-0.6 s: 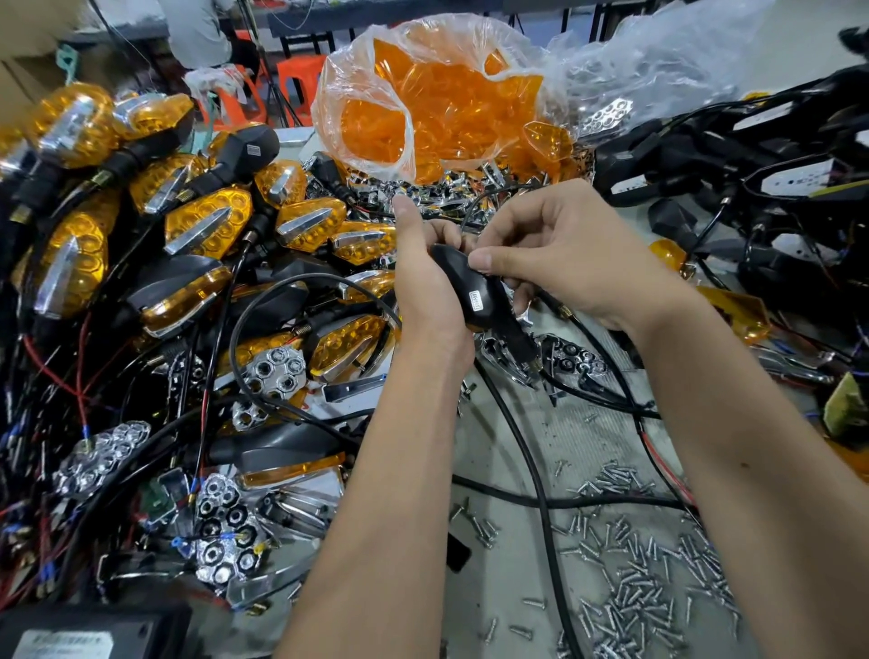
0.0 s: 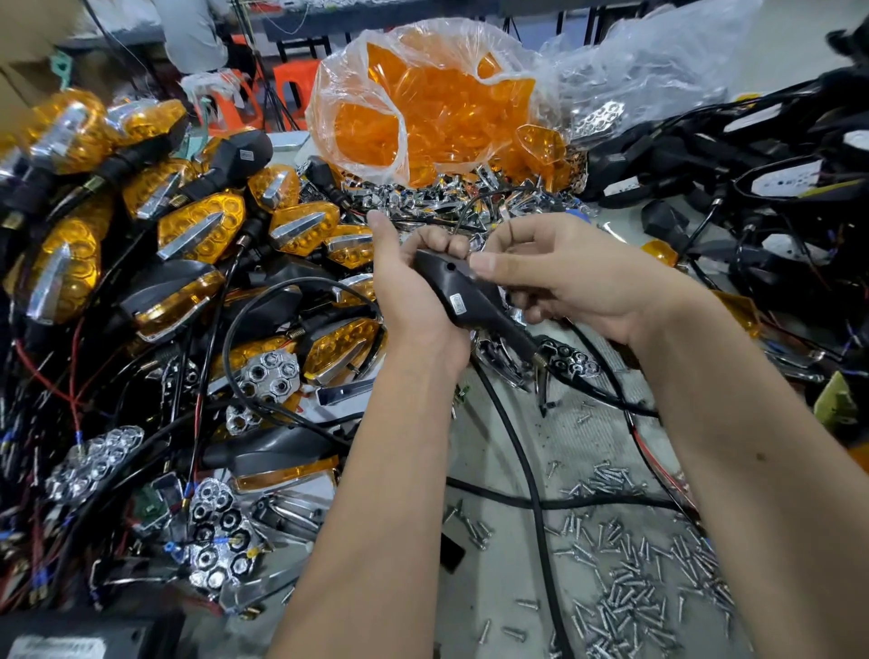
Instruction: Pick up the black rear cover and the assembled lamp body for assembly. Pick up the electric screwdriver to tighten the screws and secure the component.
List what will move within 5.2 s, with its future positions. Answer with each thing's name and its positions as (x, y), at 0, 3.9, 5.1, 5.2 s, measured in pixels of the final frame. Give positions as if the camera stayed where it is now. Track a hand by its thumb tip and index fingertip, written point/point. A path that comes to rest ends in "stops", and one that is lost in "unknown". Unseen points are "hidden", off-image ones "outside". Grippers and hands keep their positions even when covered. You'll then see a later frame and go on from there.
black and amber turn signal lamp: (459, 291) (465, 274) (471, 279) (471, 278)
left hand: (378, 206)/(445, 254) (496, 281)/(473, 290) stops

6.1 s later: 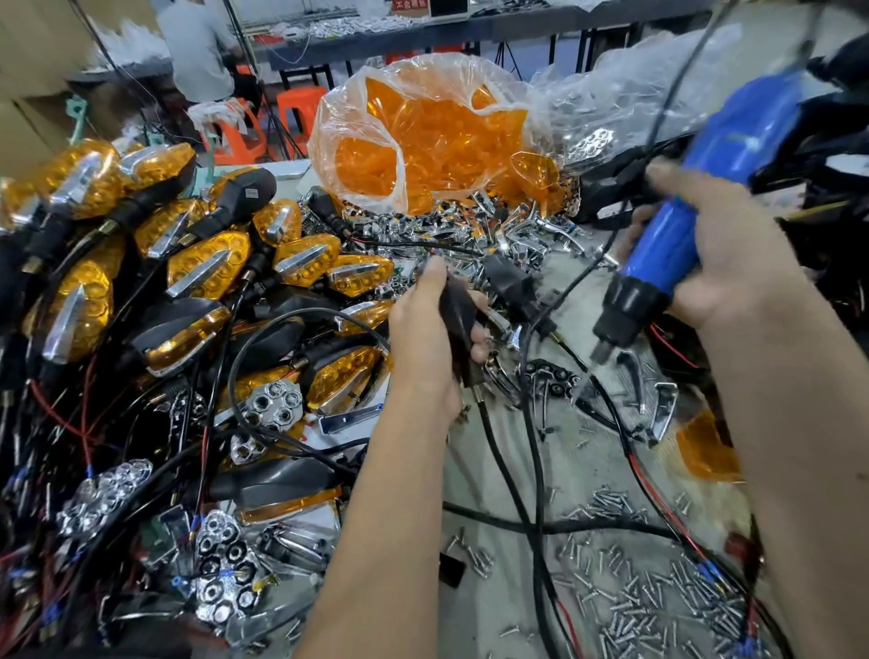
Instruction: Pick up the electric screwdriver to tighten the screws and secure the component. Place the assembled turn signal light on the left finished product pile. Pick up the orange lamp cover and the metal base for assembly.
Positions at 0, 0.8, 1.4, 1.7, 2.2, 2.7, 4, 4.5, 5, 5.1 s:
black and amber turn signal lamp: (455, 312) (502, 266) (489, 226) (224, 192) (189, 187) (172, 191) stops
blue electric screwdriver: (693, 204) hidden hidden (599, 267) stops
orange lamp cover: hidden hidden hidden hidden hidden hidden (451, 275) (422, 270) stops
orange lamp cover: hidden hidden hidden hidden hidden hidden (470, 271) (493, 279) (495, 349) (495, 349)
left hand: (447, 261)/(466, 289) (479, 276)/(483, 246) (380, 285)/(398, 333) (63, 275)/(87, 272) (145, 252)/(147, 236) (429, 284)/(437, 275) (485, 292)/(475, 280) (425, 263)/(414, 264) (425, 264)/(412, 275) (424, 267)/(411, 275)
right hand: (639, 167)/(650, 191) (486, 242)/(487, 270) (450, 196)/(463, 216) (161, 174)/(186, 118) (184, 178)/(194, 148) (455, 275)/(449, 288) (462, 224)/(485, 290) (511, 232)/(508, 275) (481, 300)/(495, 300) (507, 309)/(506, 300)

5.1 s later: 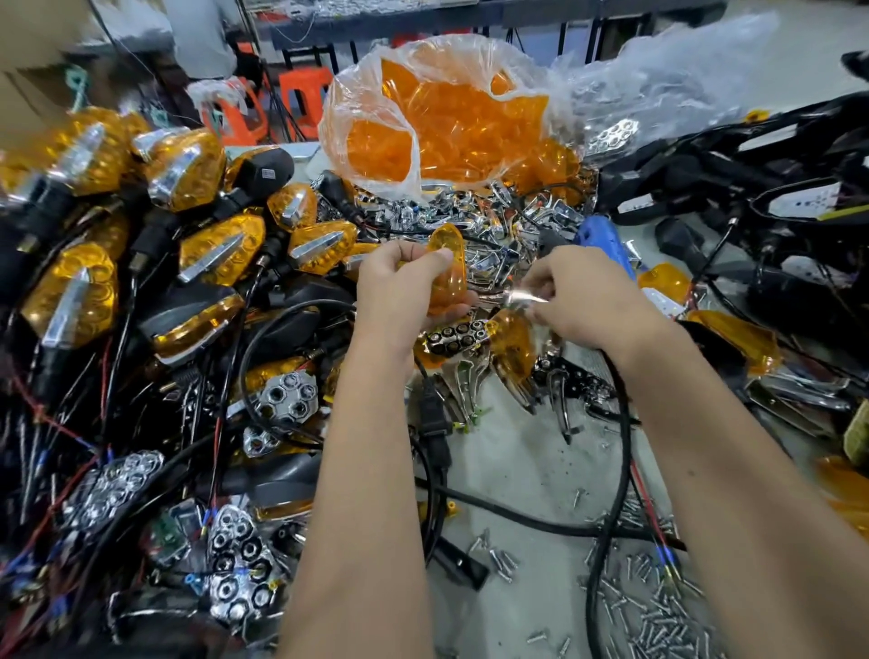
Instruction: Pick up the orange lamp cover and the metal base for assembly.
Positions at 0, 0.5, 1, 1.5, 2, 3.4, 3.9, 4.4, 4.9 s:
orange lamp cover: (447, 266) (450, 260) (465, 264) (488, 278) (492, 278) (505, 275) (487, 266) (492, 267) (493, 270)
chrome trim strip: hidden (549, 257) (546, 263) (535, 283) (526, 283) (524, 272) (501, 278) stops
left hand: (445, 258)/(432, 266) (446, 263)/(432, 259) (457, 279)/(446, 258) (482, 282)/(475, 273) (475, 273)/(479, 273) (501, 272)/(498, 277) (489, 251)/(475, 264) (507, 267)/(479, 264) (510, 272)/(489, 273)
right hand: (526, 305)/(525, 295) (538, 274)/(555, 263) (542, 259)/(513, 269) (530, 266)/(510, 271) (525, 279)/(525, 285) (514, 285)/(535, 292) (504, 276)/(513, 280) (502, 293)/(506, 286) (505, 294)/(508, 291)

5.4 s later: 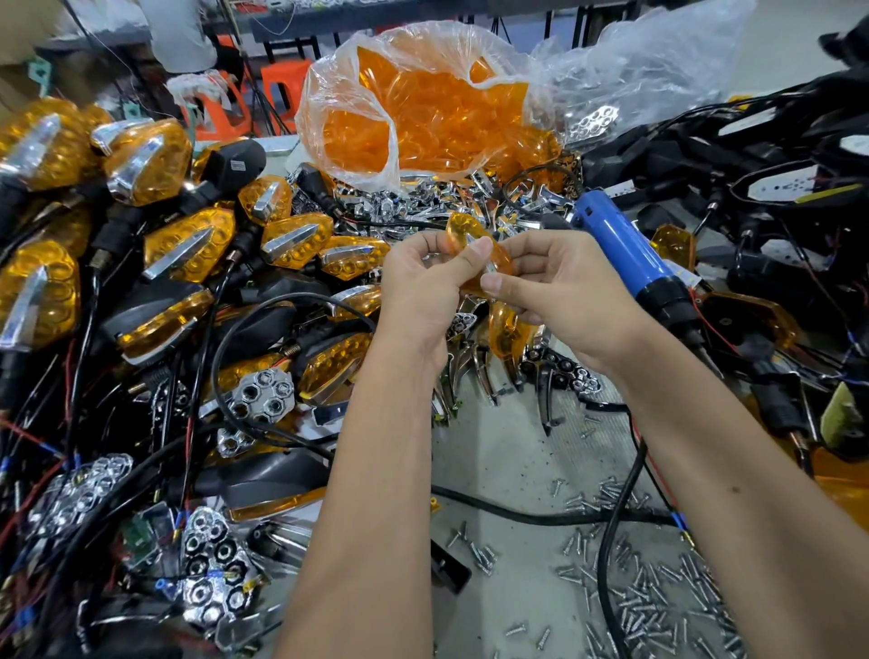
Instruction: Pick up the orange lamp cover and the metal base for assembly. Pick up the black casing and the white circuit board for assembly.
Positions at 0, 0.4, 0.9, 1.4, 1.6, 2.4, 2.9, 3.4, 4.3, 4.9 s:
orange lamp cover: (475, 253) (485, 254) (498, 250) (516, 263) (548, 270) (555, 337) (554, 340) stops
chrome trim strip: (483, 262) (493, 265) (504, 261) (526, 271) (534, 275) (559, 335) hidden hidden hidden hidden
black wired casing with white circuit board: hidden hidden hidden hidden hidden hidden hidden (737, 269) (620, 238) (547, 210)
left hand: (488, 249)/(467, 255) (499, 256)/(475, 257) (505, 249)/(485, 250) (526, 254)/(522, 259) (527, 252)/(527, 275) (503, 290)/(508, 284) (615, 267)/(629, 267) (699, 279)/(702, 260) (599, 232)/(606, 225) (526, 209)/(526, 209)
right hand: (483, 282)/(486, 271) (494, 283)/(491, 278) (501, 278)/(506, 266) (522, 292)/(540, 297) (534, 297)/(555, 288) (556, 328)/(557, 316) (778, 238)/(753, 226) (740, 278)/(747, 283) (724, 181)/(700, 232) (670, 223)/(667, 215)

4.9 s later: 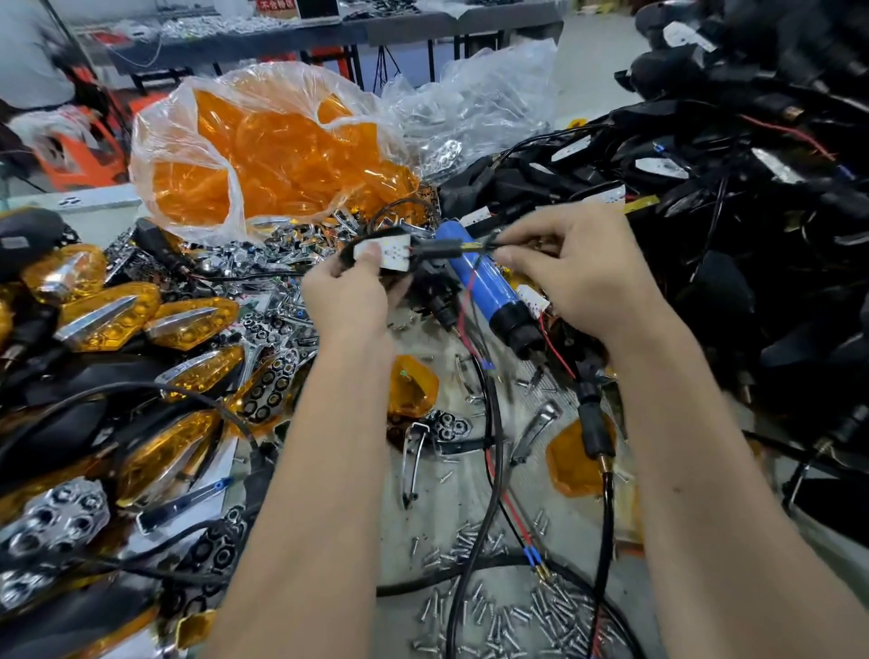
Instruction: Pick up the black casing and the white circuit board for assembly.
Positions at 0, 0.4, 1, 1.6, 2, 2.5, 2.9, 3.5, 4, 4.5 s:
black wired casing with white circuit board: (386, 254) (214, 272) (310, 329) (365, 315) (356, 308) (351, 307) (347, 307) (346, 334) stops
left hand: (370, 253)/(367, 254) (217, 267)/(216, 264) (311, 331)/(319, 323) (364, 332)/(374, 334) (356, 316)/(363, 333) (352, 311)/(358, 331) (349, 312)/(360, 318) (338, 324)/(361, 319) (338, 317)/(371, 286) (329, 320)/(345, 343)
right hand: (497, 257)/(493, 249) (403, 367)/(384, 347) (410, 319)/(414, 308) (373, 296)/(373, 286) (369, 286)/(362, 281) (361, 278)/(360, 279) (361, 279)/(359, 278) (347, 314)/(344, 314) (355, 318)/(351, 306) (350, 315)/(342, 308)

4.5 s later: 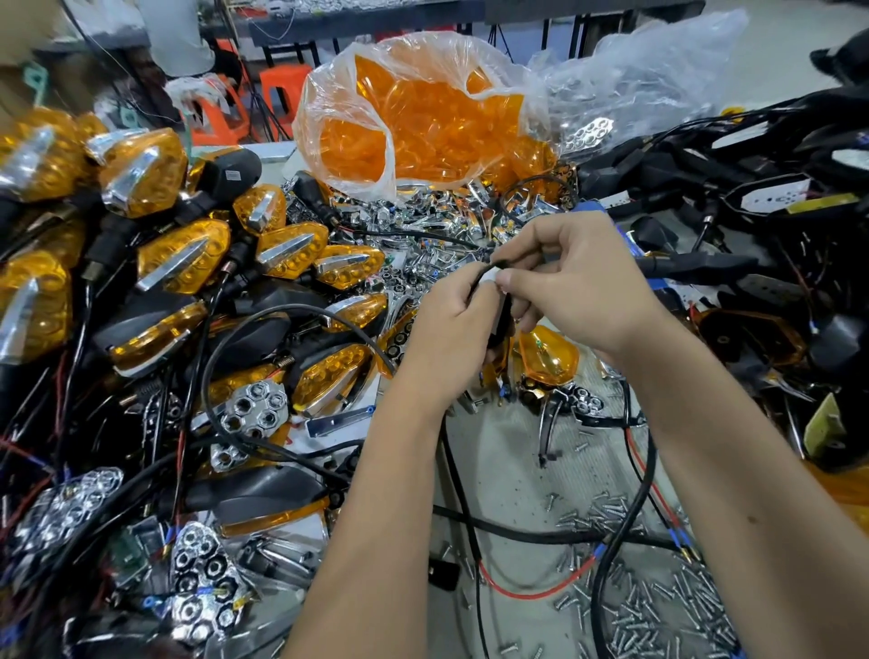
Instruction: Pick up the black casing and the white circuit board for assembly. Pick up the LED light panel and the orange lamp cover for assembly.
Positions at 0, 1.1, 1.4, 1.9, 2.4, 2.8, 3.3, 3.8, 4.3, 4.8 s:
black wired casing with white circuit board: (493, 292) (347, 268) (364, 268) (448, 283) (466, 302) (478, 289) (481, 288) (463, 301) (467, 308) (466, 317)
chrome multi-hole LED reflector: (399, 336) (399, 336) (415, 345) (500, 269) (495, 272) (527, 277) (530, 271) (492, 280) (461, 304) (464, 310)
left hand: (485, 278)/(492, 303) (331, 261)/(351, 268) (353, 262)/(372, 266) (444, 280)/(458, 284) (466, 287)/(483, 297) (466, 277)/(475, 265) (481, 269)/(472, 234) (462, 283)/(478, 287) (453, 280)/(483, 285) (452, 275)/(493, 288)
right hand: (504, 277)/(500, 268) (460, 281)/(460, 247) (433, 351)/(435, 323) (516, 260)/(525, 259) (496, 249)/(502, 223) (529, 239)/(513, 232) (488, 272)/(503, 265) (498, 255)/(480, 224) (465, 290)/(458, 251) (462, 307)/(457, 264)

